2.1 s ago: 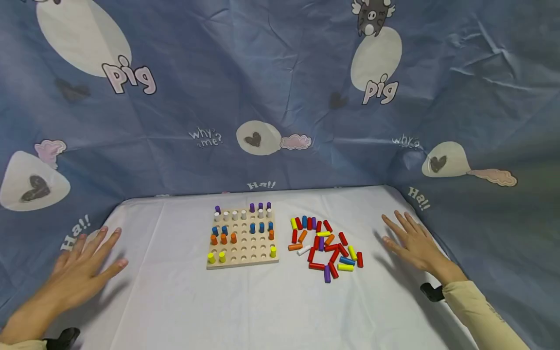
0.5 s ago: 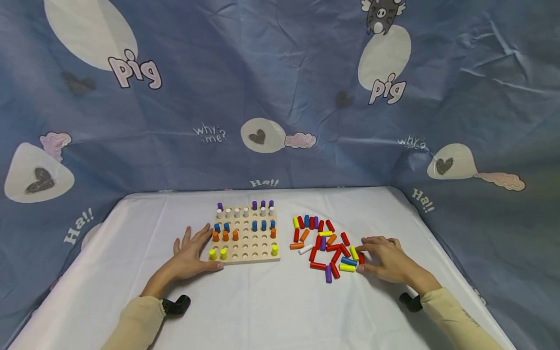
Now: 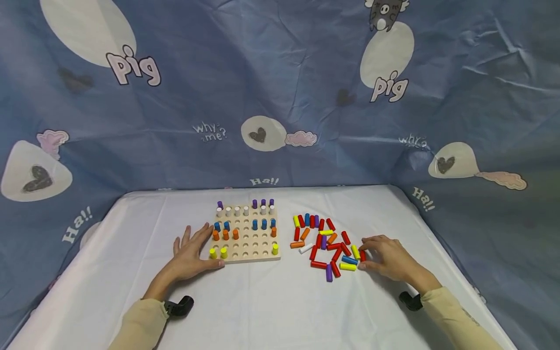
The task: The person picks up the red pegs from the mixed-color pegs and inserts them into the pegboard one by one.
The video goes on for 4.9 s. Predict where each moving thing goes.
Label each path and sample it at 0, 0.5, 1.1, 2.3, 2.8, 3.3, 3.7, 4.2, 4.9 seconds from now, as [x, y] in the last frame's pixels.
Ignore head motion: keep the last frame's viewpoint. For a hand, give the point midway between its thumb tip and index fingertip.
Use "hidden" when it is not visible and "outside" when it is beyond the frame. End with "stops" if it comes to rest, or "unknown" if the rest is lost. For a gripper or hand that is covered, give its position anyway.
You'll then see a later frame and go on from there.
red peg: [363, 256] [365, 254] [335, 232] [237, 234] [219, 240] [218, 244] stops
right hand: [352, 259] [355, 260] [327, 231] [234, 229] [213, 234] [211, 239] [208, 240] [207, 241] [254, 212]

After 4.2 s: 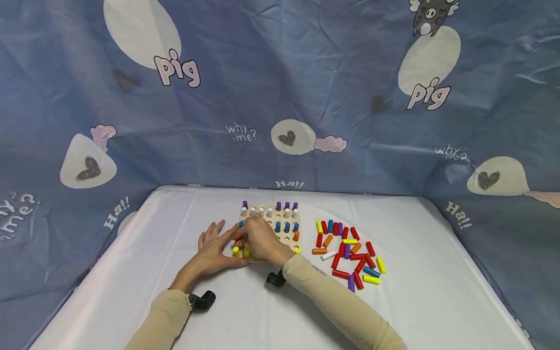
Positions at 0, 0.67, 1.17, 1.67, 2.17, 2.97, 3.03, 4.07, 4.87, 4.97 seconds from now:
red peg: [319, 240] [319, 240] [319, 240] [319, 239] [321, 237] [305, 230] [301, 229] [255, 237] [250, 243] [249, 243]
right hand: [231, 239] [278, 214] [306, 232] [310, 238] [311, 240] [300, 223] [297, 222] [250, 229] [242, 238] [241, 239]

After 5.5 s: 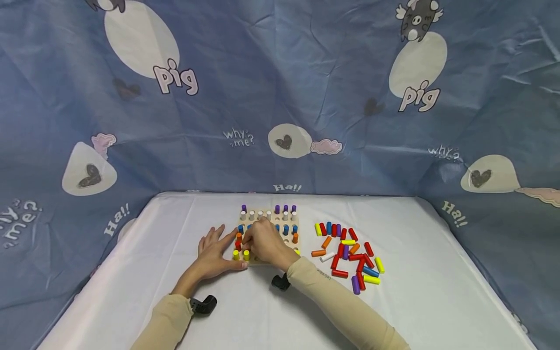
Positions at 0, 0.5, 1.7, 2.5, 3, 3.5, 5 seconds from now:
red peg: [323, 228] [323, 228] [323, 228] [324, 227] [325, 224] [312, 218] [262, 245]
right hand: [238, 243] [237, 244] [312, 216] [315, 230] [317, 222] [304, 213] [257, 240]

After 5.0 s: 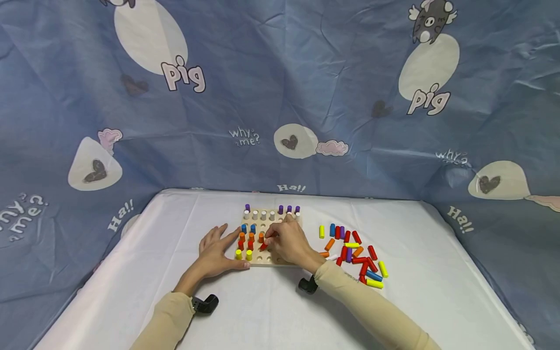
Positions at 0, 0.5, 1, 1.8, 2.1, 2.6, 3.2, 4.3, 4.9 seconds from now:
right hand: [260, 240] [256, 242] [253, 243] [251, 241] [251, 241] [250, 244] [290, 228] [327, 231] [328, 230]

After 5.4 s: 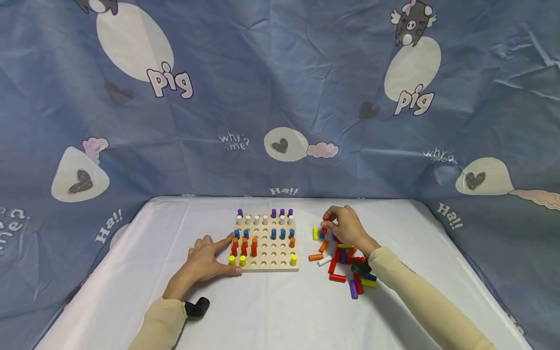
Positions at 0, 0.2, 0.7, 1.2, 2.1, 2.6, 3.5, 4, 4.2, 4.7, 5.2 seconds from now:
red peg: [326, 227] [317, 228] [286, 236] [269, 251] [265, 252] stops
right hand: [317, 222] [307, 221] [282, 234] [264, 245] [260, 249] [259, 246] [256, 251] [287, 235] [309, 227] [334, 233] [331, 235]

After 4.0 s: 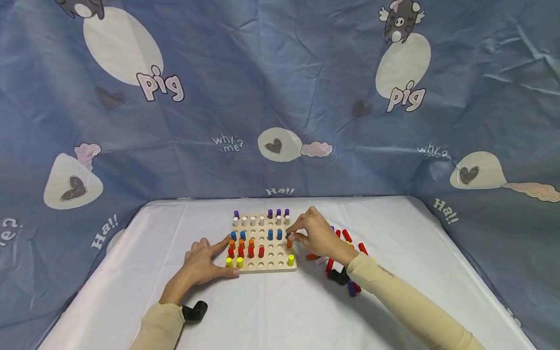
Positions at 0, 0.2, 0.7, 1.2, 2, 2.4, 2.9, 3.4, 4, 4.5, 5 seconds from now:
red peg: [338, 234] [338, 234] [338, 234] [336, 233] [335, 231] [316, 232] [300, 238] [283, 249] [275, 250] [272, 252] [270, 253]
right hand: [283, 235] [306, 227] [330, 232] [328, 234] [328, 227] [312, 228] [295, 235] [279, 243] [270, 245] [266, 249] [260, 250]

